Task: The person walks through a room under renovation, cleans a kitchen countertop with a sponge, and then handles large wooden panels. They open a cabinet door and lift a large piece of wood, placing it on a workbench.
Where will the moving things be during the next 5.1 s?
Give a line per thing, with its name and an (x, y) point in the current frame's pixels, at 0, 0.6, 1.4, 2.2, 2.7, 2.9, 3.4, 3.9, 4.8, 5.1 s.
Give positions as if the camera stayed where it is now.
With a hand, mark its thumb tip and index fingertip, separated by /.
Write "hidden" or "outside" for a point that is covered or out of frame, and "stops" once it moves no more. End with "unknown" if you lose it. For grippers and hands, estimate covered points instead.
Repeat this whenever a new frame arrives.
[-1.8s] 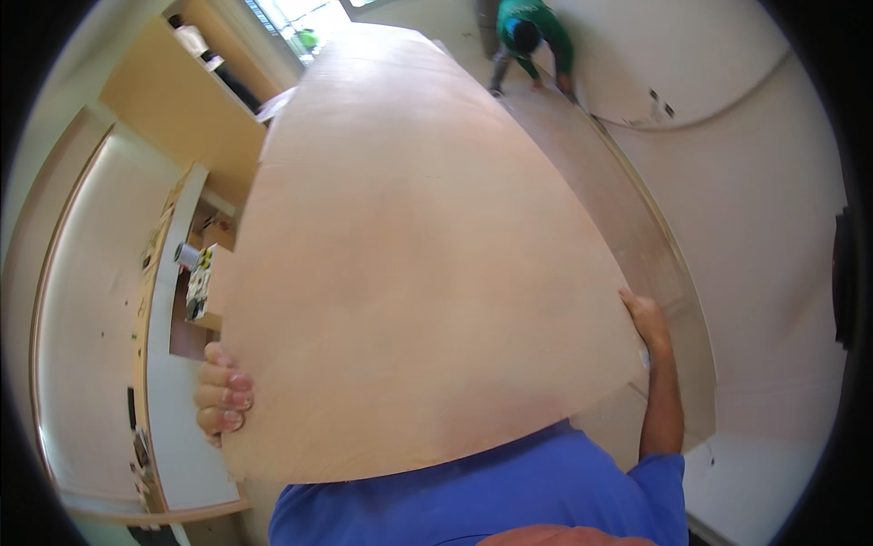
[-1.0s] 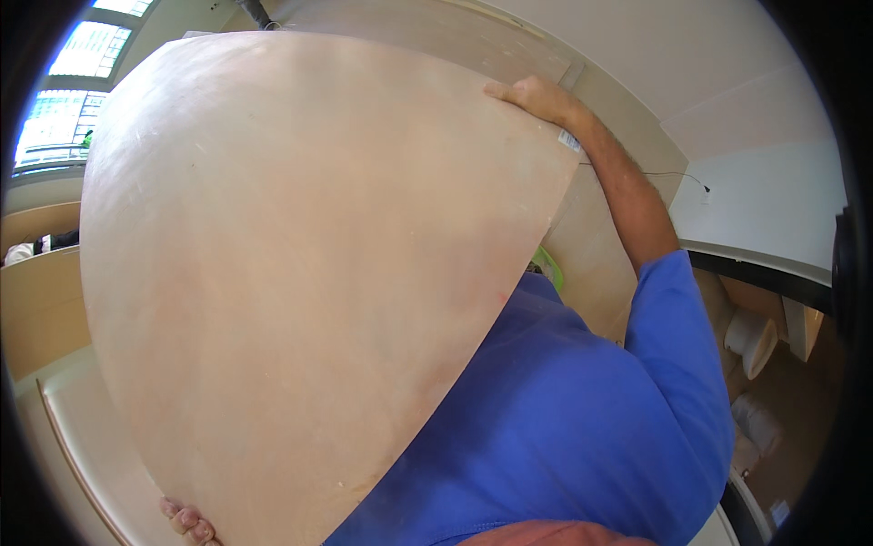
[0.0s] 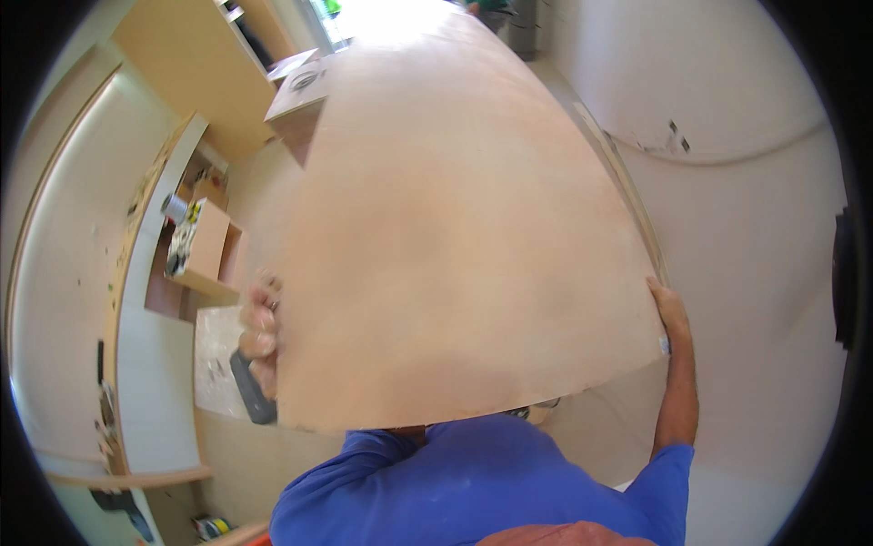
large light plywood sheet: (450, 177) (458, 170) (444, 218) (429, 217) (428, 187) (428, 192) (432, 187) (431, 186) (445, 190) (467, 188)
left hand: (316, 331)/(336, 312) (401, 321)/(415, 307) (376, 370)/(385, 357) (365, 388)/(373, 371) (366, 381)/(382, 366) (366, 380)/(383, 367) unknown
right hand: (652, 278)/(651, 293) (652, 241)/(661, 258) (590, 305)/(593, 316) (547, 332)/(555, 339) (551, 327)/(555, 332) (550, 325)/(553, 331) (558, 341)/(557, 346) (546, 358)/(544, 366) (574, 365)/(571, 376) (605, 351)/(601, 363)

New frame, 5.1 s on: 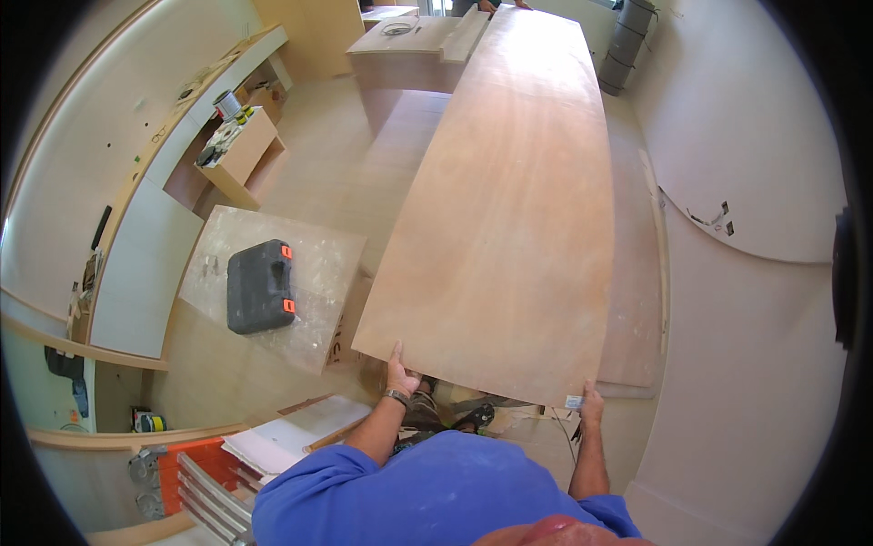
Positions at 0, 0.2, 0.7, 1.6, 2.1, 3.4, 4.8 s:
large light plywood sheet: (516, 177) (511, 180) (512, 175) (507, 168) (507, 171) (510, 126) (508, 147)
left hand: (396, 342)/(406, 340) (393, 342)/(403, 340) (390, 341)/(403, 336) (391, 340)/(401, 340) (429, 350)/(437, 353) (456, 255)/(465, 263) (438, 311)/(439, 324)
right hand: (588, 382)/(580, 392) (585, 380)/(577, 390) (587, 380)/(580, 391) (570, 369)/(565, 377) (572, 379)/(563, 380) (591, 297)/(580, 304) (574, 317)/(560, 323)

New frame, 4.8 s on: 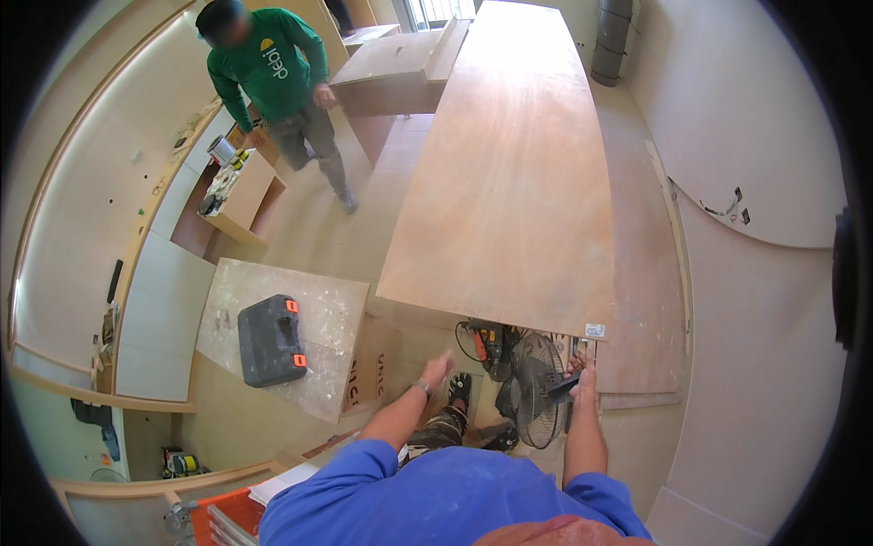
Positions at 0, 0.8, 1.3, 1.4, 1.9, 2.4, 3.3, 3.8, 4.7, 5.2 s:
left hand: (457, 352)/(459, 362) (443, 445)/(436, 441) (444, 430)/(440, 427) (444, 424)/(437, 423) (472, 421)/(465, 420) (482, 469)/(474, 463) (495, 493)/(493, 485) (519, 518)/(515, 522) (554, 541)/(536, 540) (544, 530)/(521, 519)
right hand: (595, 352)/(581, 358) (524, 501)/(529, 500) (556, 480)/(550, 484) (556, 489)/(549, 490) (500, 544)/(493, 545) outside (628, 533)/(623, 534) (673, 472)/(670, 472) (640, 484)/(640, 485) (603, 458)/(604, 458)

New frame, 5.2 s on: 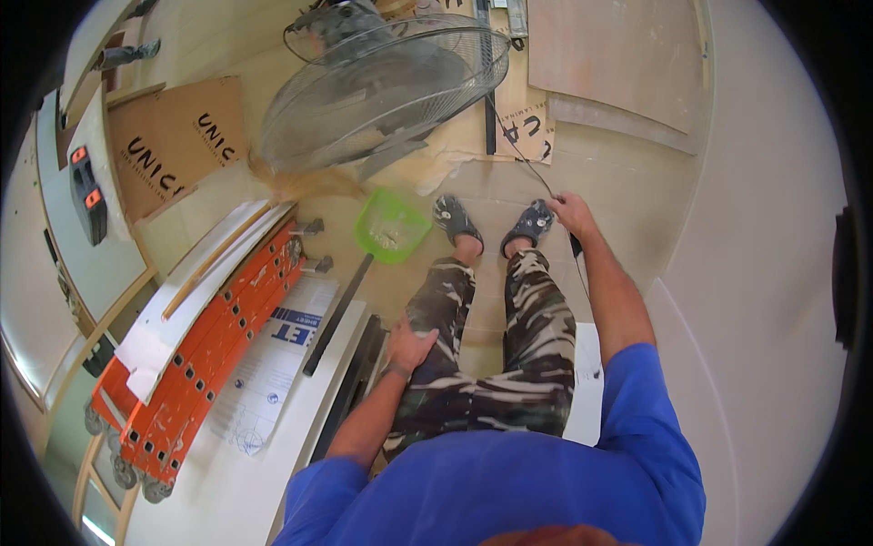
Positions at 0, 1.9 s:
left hand: (436, 335)/(401, 310) (422, 348)/(419, 335)
right hand: (550, 202)/(554, 201) (627, 288)/(626, 290)

